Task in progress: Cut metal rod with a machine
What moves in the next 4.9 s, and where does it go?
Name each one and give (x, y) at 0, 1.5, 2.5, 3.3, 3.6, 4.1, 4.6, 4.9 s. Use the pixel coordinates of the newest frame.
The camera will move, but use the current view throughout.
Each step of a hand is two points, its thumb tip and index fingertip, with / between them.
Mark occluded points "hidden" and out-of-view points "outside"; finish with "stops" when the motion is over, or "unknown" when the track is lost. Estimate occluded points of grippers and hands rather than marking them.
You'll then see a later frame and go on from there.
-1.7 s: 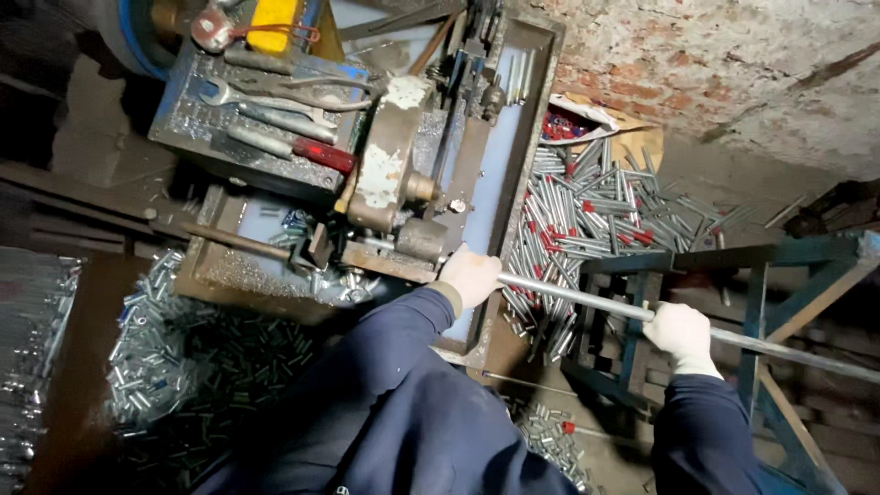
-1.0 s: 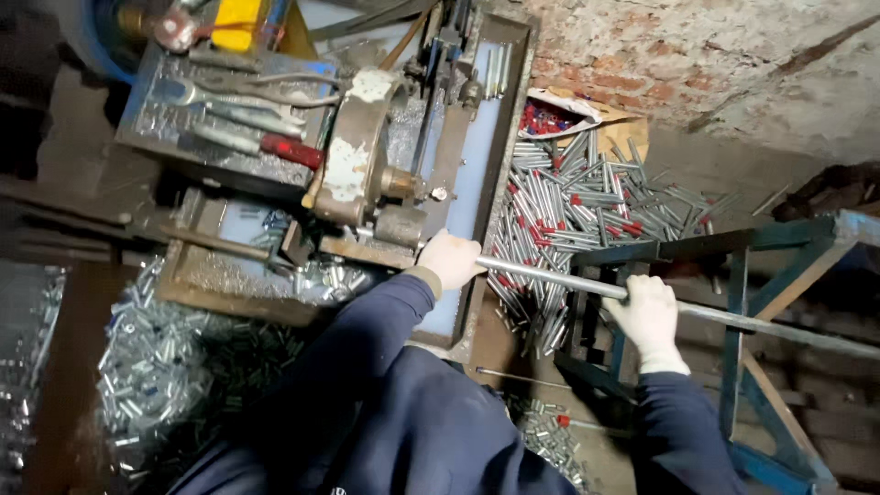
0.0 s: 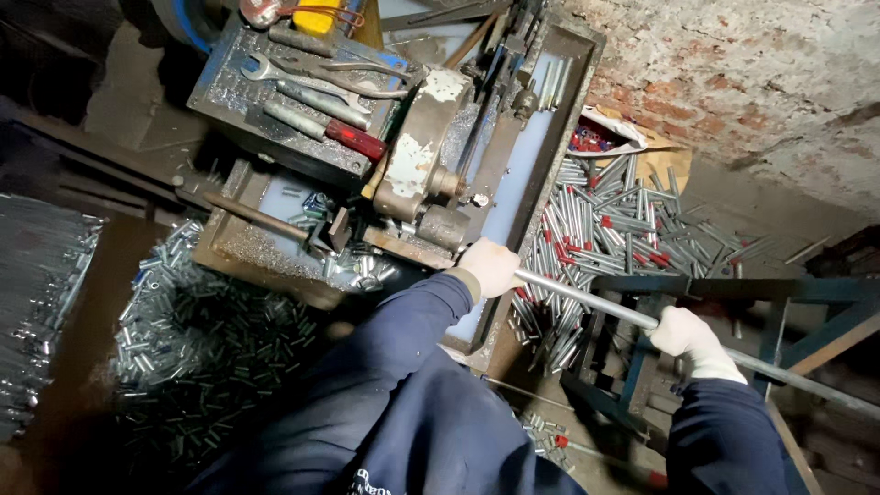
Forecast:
right hand: (650, 334)/(664, 330) (653, 350)/(673, 353) (659, 334)/(670, 335) (643, 343)/(659, 344) (647, 338)/(666, 338) (645, 327)/(655, 326) (659, 344)/(669, 347) (658, 345)/(670, 346)

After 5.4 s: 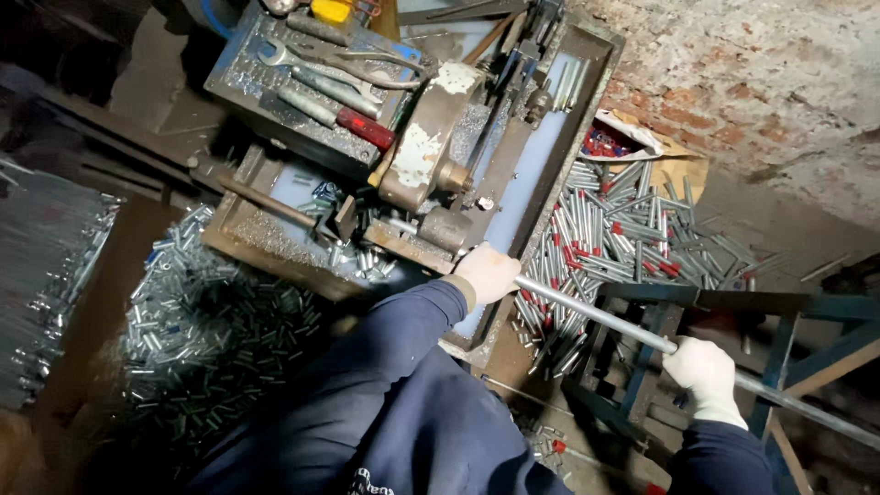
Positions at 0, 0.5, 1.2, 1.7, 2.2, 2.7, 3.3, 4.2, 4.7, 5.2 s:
right hand: (665, 345)/(672, 353) (676, 357)/(677, 354) (639, 352)/(659, 354) (653, 347)/(673, 348) (654, 337)/(664, 330) (662, 350)/(671, 358) (660, 354)/(679, 357) (669, 345)/(682, 349) (657, 339)/(669, 343) (646, 351)/(671, 352)

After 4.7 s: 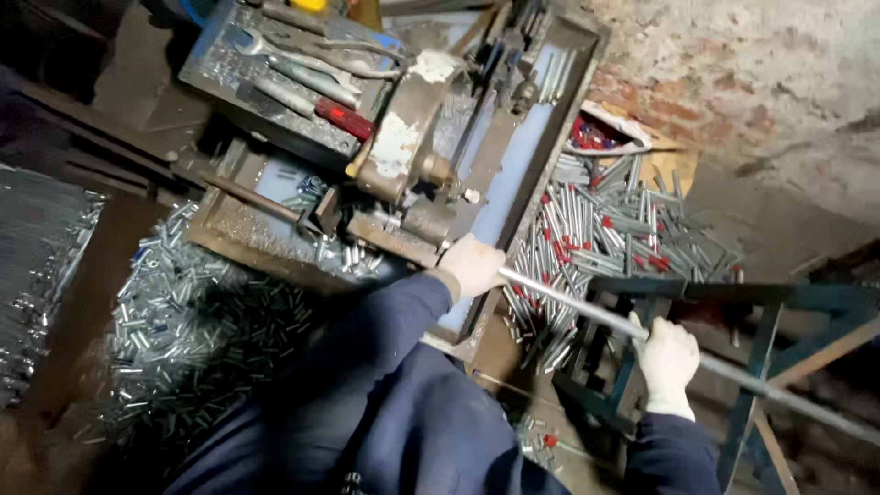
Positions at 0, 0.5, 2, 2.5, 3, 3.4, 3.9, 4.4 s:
right hand: (643, 332)/(655, 336) (633, 345)/(657, 345) (652, 349)/(659, 351) (653, 349)/(660, 351) (645, 347)/(664, 353) (658, 343)/(675, 354) (657, 335)/(668, 326) (635, 348)/(648, 350)

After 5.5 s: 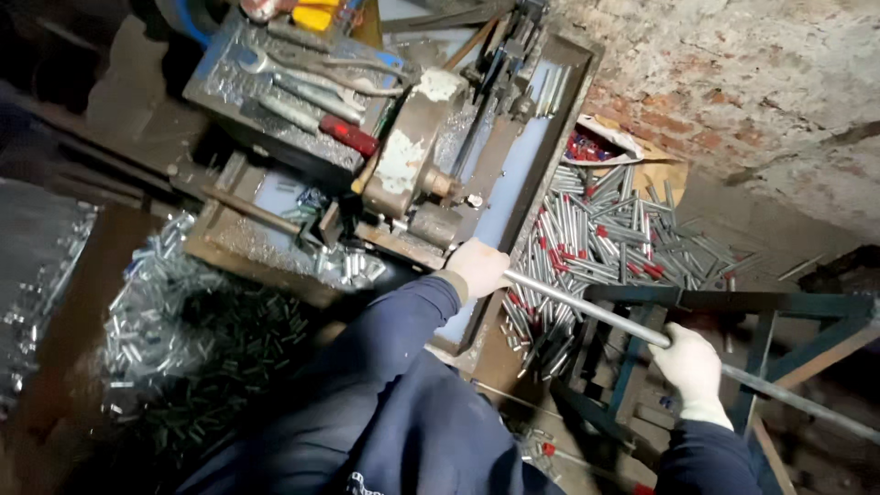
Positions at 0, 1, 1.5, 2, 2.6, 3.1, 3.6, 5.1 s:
left hand: (511, 283)/(494, 274) (504, 293)/(493, 285) (509, 293)/(494, 286) (512, 288)/(497, 279) (502, 299)/(492, 286) (511, 289)/(500, 282) stops
right hand: (652, 347)/(663, 344) (650, 357)/(659, 360) (657, 358)/(671, 364) (659, 350)/(668, 353) (631, 355)/(648, 355) (639, 349)/(657, 348) (637, 341)/(647, 330) (652, 341)/(659, 354)

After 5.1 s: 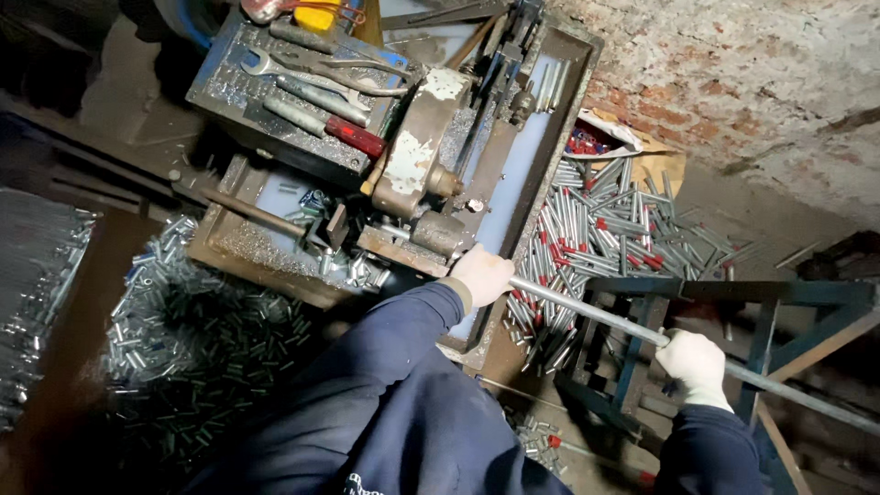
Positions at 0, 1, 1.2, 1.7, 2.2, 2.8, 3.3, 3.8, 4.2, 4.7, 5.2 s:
right hand: (658, 333)/(665, 347) (639, 336)/(653, 338) (639, 348)/(653, 349) (648, 342)/(665, 341) (647, 336)/(654, 325) (652, 346)/(663, 351) (651, 348)/(667, 349) (657, 336)/(662, 343) (655, 335)/(668, 334) (631, 344)/(647, 346) (645, 344)/(661, 345)

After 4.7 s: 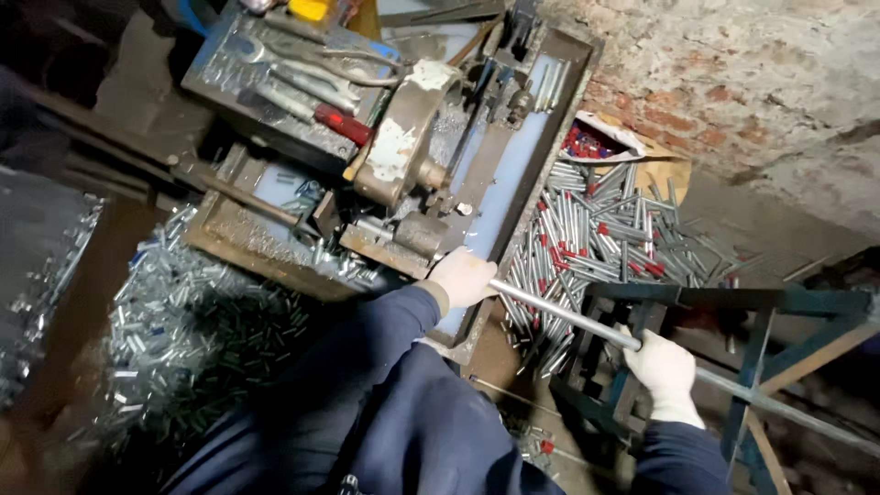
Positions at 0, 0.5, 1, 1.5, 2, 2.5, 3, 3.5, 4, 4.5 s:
long silver metal rod: (609, 334) (616, 329) (616, 317) (615, 329) (614, 328) (604, 331) (611, 332) (617, 326) (610, 321) (607, 322)
left hand: (497, 293)/(487, 279) (507, 291)/(494, 277) (512, 283)/(499, 269) (506, 287)/(489, 278) (498, 286)/(489, 273) (492, 284)/(483, 273) (496, 285)/(487, 277) (505, 281)/(496, 275) stops
right hand: (623, 347)/(640, 350) (638, 348)/(655, 350) (642, 336)/(649, 334) (663, 346)/(674, 358) (658, 341)/(669, 358) (635, 349)/(646, 355) (640, 349)/(654, 357) (649, 347)/(663, 354) (648, 337)/(654, 341) (635, 334)/(647, 334)

